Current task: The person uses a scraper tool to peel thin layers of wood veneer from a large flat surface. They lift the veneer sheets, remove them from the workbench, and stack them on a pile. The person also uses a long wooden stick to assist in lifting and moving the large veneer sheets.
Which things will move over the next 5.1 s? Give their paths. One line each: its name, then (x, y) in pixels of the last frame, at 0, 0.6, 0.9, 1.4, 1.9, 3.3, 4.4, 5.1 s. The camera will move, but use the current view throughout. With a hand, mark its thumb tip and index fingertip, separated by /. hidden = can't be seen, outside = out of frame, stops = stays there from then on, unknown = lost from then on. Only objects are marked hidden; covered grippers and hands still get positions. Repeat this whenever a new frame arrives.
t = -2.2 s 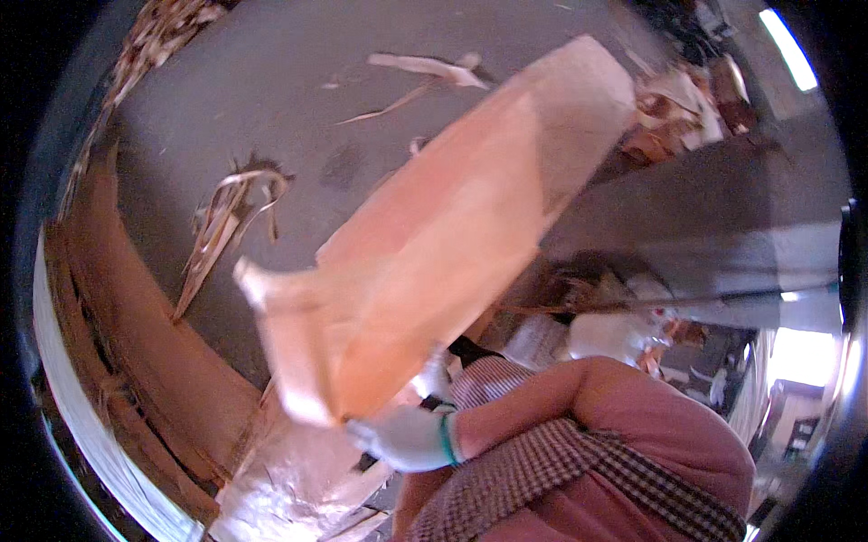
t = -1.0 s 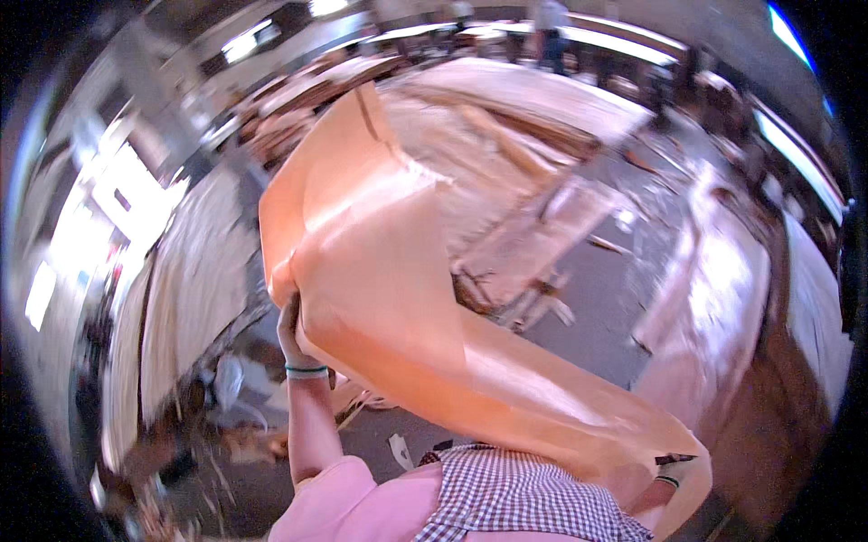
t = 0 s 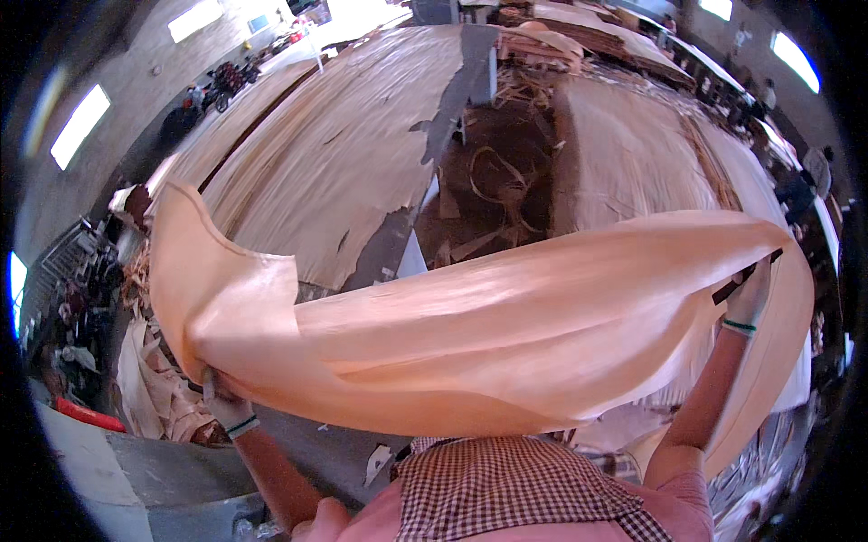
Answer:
long thin wood veneer sheet: (495, 332) (480, 116) (449, 76) (385, 102) (409, 107) (417, 62) (422, 69) (448, 49)
small black scraper knife: (735, 282) (612, 84) outside (477, 120) (500, 100) (414, 35) (470, 44) (478, 32)
left hand: (208, 372)/(213, 354) (263, 208)/(268, 200) (256, 211)/(252, 215) (331, 136)/(315, 136) (468, 79)/(468, 78) (430, 75)/(432, 74) (430, 75)/(431, 78) (451, 68)/(453, 68)
right hand: (764, 249)/(752, 250) (611, 53)/(612, 60) (473, 0)/(470, 5) (481, 118)/(478, 122) (501, 93)/(497, 91) (414, 35)/(409, 37) (465, 38)/(462, 38) (471, 27)/(470, 28)

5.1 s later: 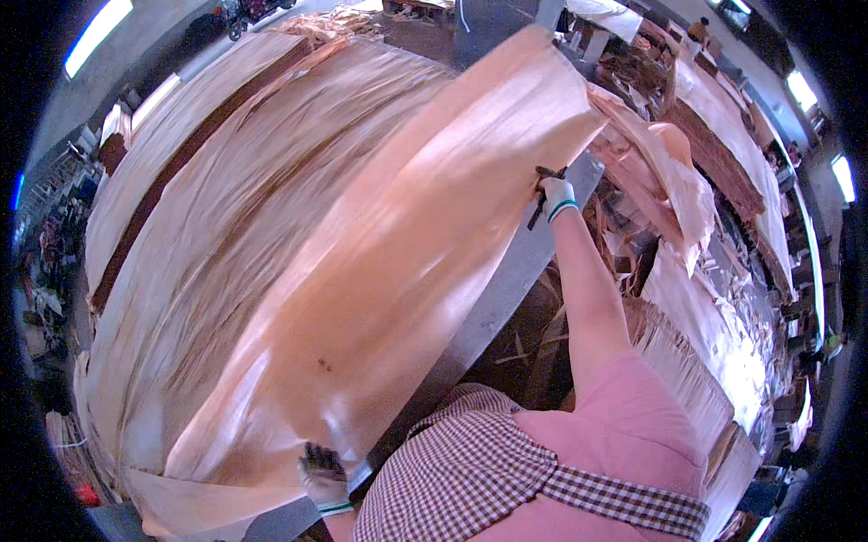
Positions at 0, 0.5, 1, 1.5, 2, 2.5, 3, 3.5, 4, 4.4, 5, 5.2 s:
long thin wood veneer sheet: (393, 278) (325, 375) outside outside outside (165, 494) (158, 490) (164, 480) (163, 485) (178, 482) (206, 478) (176, 491)
small black scraper knife: (540, 203) (573, 193) outside hidden (146, 536) (174, 521) (161, 513) (173, 509) (177, 523) (210, 538) (273, 536) (272, 529)
left hand: (296, 463)/(307, 450) (327, 474)/(334, 463) outside unknown
right hand: (533, 177)/(531, 174) (561, 190)/(557, 183) unknown

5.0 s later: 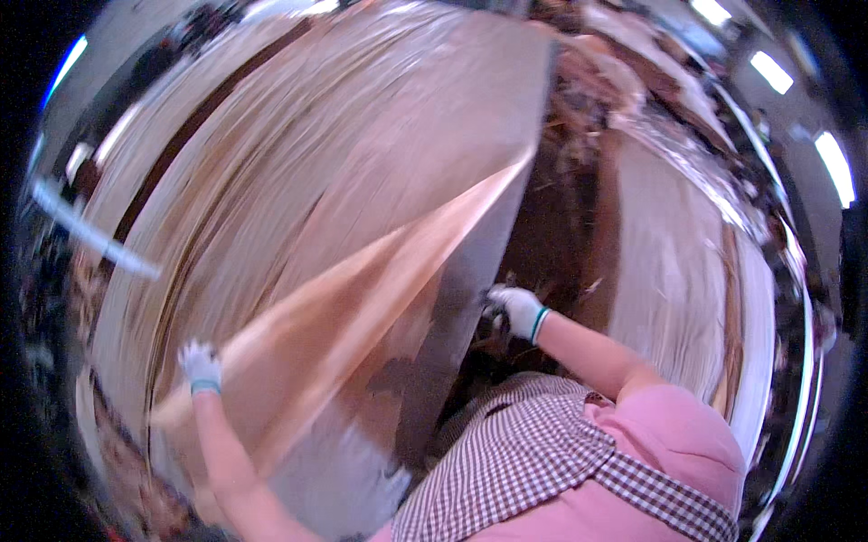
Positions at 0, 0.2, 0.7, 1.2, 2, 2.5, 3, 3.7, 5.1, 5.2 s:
long thin wood veneer sheet: (373, 278) (339, 294) (332, 340) (326, 393) (327, 392) (362, 314) (429, 186) (446, 139) (366, 359) (354, 387)
small black scraper knife: (490, 306) (495, 269) (485, 278) (500, 268) (492, 255) (497, 219) (501, 185) (519, 122) (505, 291) (473, 304)
left hand: (211, 362)/(207, 355) (180, 401)/(175, 388) (337, 528)/(326, 520) (352, 513)/(346, 513) (348, 519)/(351, 516) (358, 454)/(325, 454) (427, 354)/(392, 344) (480, 284)/(446, 267) (372, 533)/(369, 533) (350, 535)/(352, 531)
right hand: (485, 291)/(479, 294) (491, 243)/(481, 252) (483, 242)/(478, 257) (497, 229)/(488, 242) (475, 239)/(479, 244) (484, 254)/(479, 259) (501, 160)/(494, 170) (512, 122)/(512, 130) (514, 297)/(496, 295) (491, 306)/(478, 305)

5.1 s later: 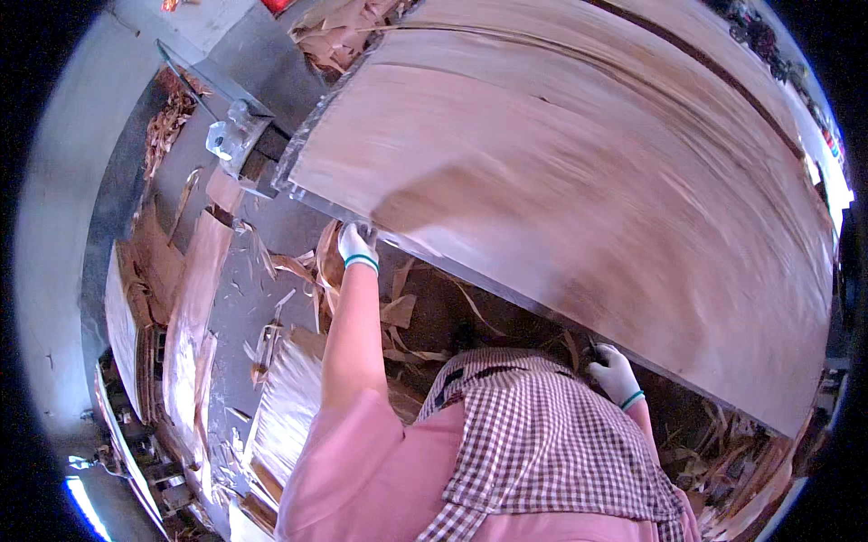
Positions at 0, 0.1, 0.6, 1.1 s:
long thin wood veneer sheet: (542, 217) (514, 208) (518, 214) (554, 220)
small black scraper knife: (597, 352) (588, 320) (584, 312) (574, 305)
left hand: (352, 226)/(352, 223) (348, 206)/(352, 208) (344, 215)/(332, 214) (318, 232)/(316, 229)
right hand: (592, 361)/(592, 345) (587, 337)/(586, 326) (587, 326)/(592, 307) (571, 313)/(576, 297)

